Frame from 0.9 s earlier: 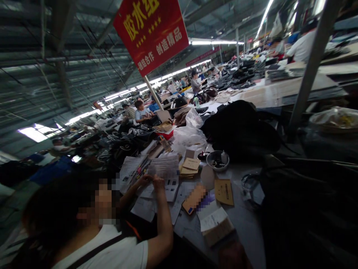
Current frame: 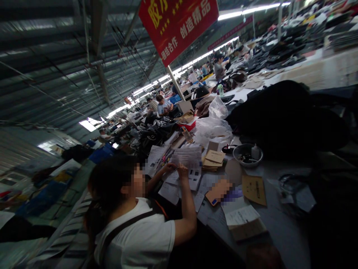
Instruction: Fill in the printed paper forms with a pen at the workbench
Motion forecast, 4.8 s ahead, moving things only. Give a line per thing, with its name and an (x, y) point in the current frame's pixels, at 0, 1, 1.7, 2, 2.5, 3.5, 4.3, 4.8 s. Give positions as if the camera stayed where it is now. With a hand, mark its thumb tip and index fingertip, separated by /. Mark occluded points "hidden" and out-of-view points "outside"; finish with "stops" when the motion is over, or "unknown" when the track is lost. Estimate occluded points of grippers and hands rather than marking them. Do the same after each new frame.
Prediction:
left hand: (257, 236)/(252, 232) (157, 176)/(159, 174) (178, 185)/(180, 182) (274, 247)/(261, 236) (254, 237)/(251, 229) unknown

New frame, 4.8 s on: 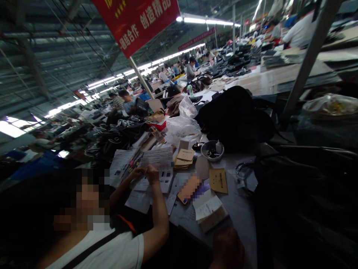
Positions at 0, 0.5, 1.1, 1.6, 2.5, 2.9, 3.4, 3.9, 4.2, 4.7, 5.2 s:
dark pen: (148, 170) (148, 172) (148, 172) (149, 173) (139, 193) stops
left hand: (241, 233)/(232, 230) (248, 242)/(239, 236) (248, 245)/(240, 239) (249, 244)/(240, 237) (249, 244)/(240, 237) (250, 244)/(240, 236) (250, 244)/(240, 237) (249, 244)/(240, 238) stops

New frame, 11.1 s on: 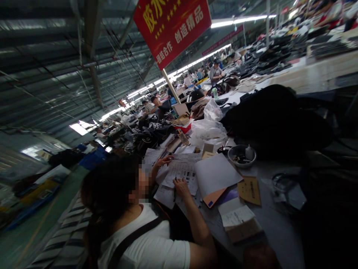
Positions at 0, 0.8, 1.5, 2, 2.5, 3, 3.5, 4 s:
left hand: outside/(279, 261) (258, 249)/(267, 255) (279, 257)/(268, 243) outside/(278, 260) outside/(277, 258) (289, 266)/(276, 257) (288, 267)/(276, 258) (271, 239)/(262, 230)

